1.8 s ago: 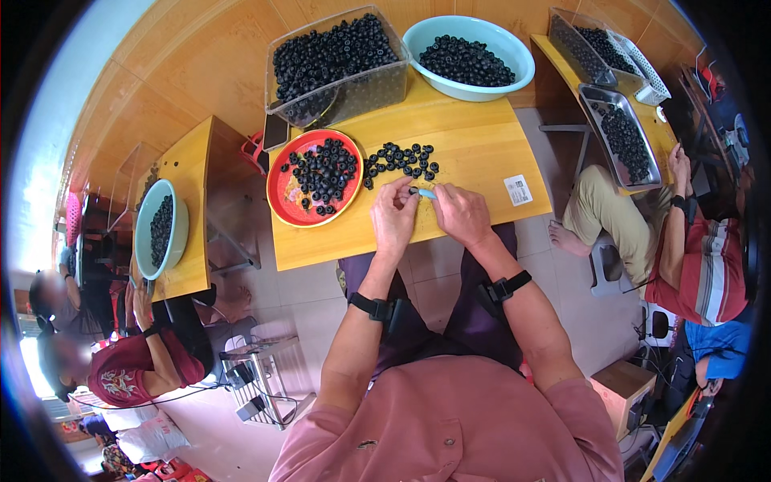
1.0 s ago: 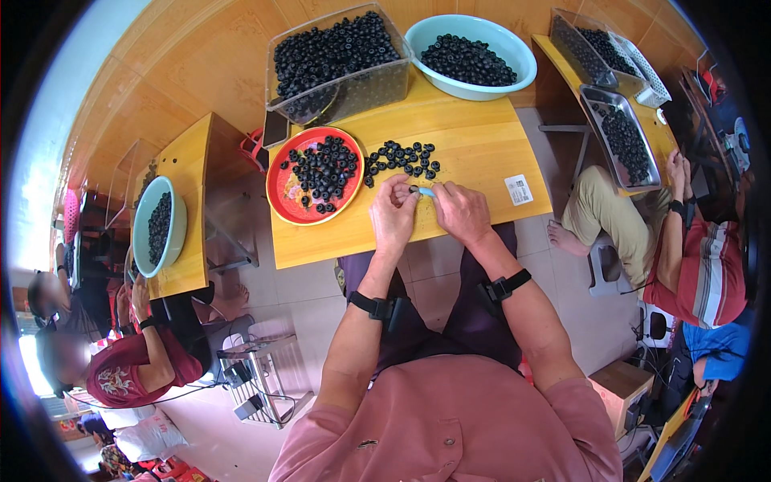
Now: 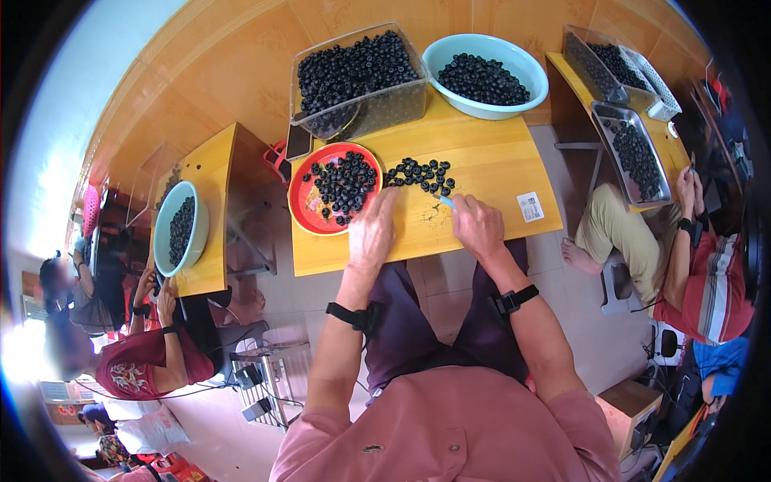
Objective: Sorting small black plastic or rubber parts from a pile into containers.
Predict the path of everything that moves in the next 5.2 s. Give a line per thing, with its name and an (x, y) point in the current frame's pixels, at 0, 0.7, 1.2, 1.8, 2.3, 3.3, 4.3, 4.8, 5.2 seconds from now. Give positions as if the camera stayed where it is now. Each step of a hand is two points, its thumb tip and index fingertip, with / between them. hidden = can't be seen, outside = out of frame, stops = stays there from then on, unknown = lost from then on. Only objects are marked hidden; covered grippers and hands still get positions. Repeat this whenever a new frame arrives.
small black round part: hidden (407, 205) (424, 199) (429, 203) (430, 202) (374, 180) hidden hidden hidden
left hand: (384, 211)/(391, 189) (412, 209)/(405, 200) (429, 203)/(422, 193) (433, 208)/(428, 192) (433, 207)/(427, 192) (378, 188)/(374, 174) (429, 199)/(424, 190) (425, 200)/(420, 187) (419, 198)/(424, 184)

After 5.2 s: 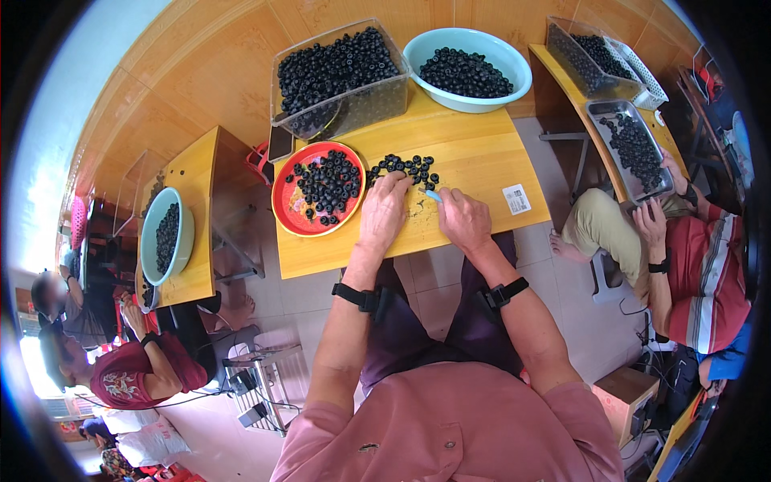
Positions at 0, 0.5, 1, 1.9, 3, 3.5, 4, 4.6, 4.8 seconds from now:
left hand: (402, 195)/(407, 180) (407, 200)/(401, 191) (417, 205)/(408, 194) stops

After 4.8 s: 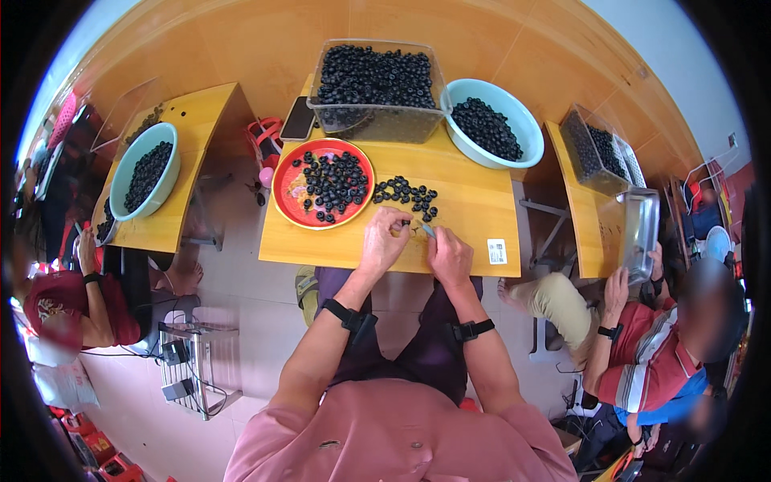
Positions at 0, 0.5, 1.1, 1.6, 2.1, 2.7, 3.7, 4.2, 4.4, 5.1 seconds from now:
blue-handled trimming knife: (428, 230) (421, 233) (417, 233) (421, 229) (420, 230) (424, 229) (429, 222) (427, 222) (430, 219) (399, 187)
pile of small black parts: (406, 195) (406, 195) (406, 195) (406, 195) (406, 195) (406, 195) (406, 195) (406, 195) (406, 195) (384, 192)
small black round part: (405, 222) (406, 224) (405, 227) (406, 226) (408, 226) (347, 200) hidden hidden hidden hidden
left hand: (407, 227)/(408, 216) (407, 229)/(407, 214) (407, 230)/(405, 217) (409, 231)/(403, 215) (409, 231)/(404, 216) (355, 189)/(352, 183) outside/(592, 452) outside outside (386, 272)/(396, 266)
right hand: (430, 236)/(435, 234) (426, 239)/(432, 236) (425, 239)/(428, 236) (427, 236)/(430, 233) (425, 237)/(429, 235) (428, 235)/(433, 235) (437, 231)/(440, 233) (431, 229)/(436, 228) (429, 222)/(434, 222) (395, 192)/(394, 200)

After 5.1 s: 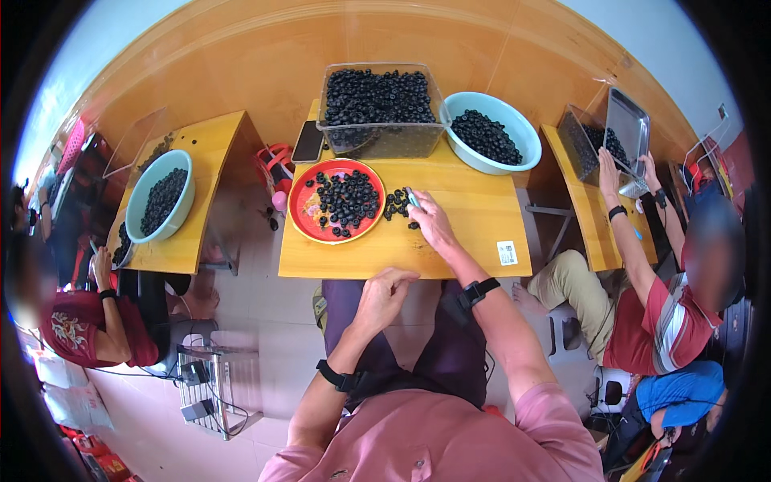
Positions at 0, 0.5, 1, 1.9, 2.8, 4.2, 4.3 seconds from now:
blue-handled trimming knife: (413, 200) (413, 200) (429, 202) (457, 216) (433, 229) stops
left hand: (406, 281)/(415, 274) (413, 262)/(417, 251) (401, 259)/(395, 249) (412, 245)/(403, 237) (419, 235)/(412, 224) stops
right hand: (409, 204)/(408, 213) (411, 203)/(407, 199) (418, 205)/(413, 204) (455, 215)/(457, 220) (438, 235)/(442, 234) stops

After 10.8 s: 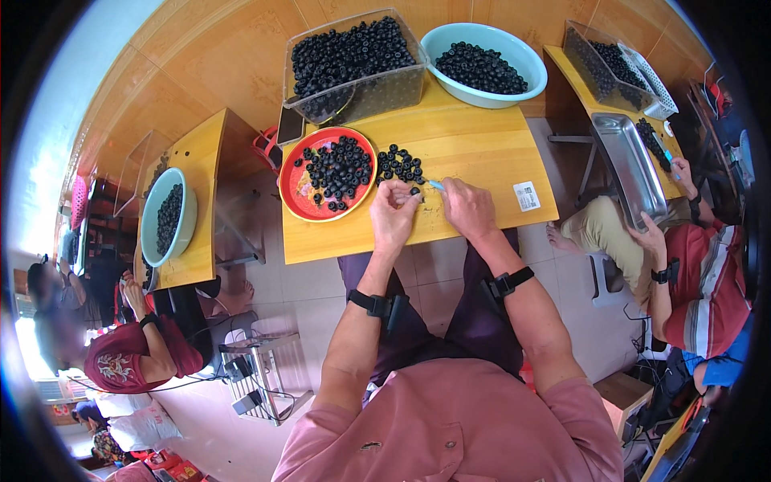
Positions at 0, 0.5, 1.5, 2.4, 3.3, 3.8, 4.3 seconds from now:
left hand: (419, 196)/(406, 184) (378, 181)/(372, 170) (409, 194)/(406, 184) (420, 193)/(411, 183) (418, 193)/(408, 182) (418, 194)/(414, 184) (406, 191)/(401, 183)

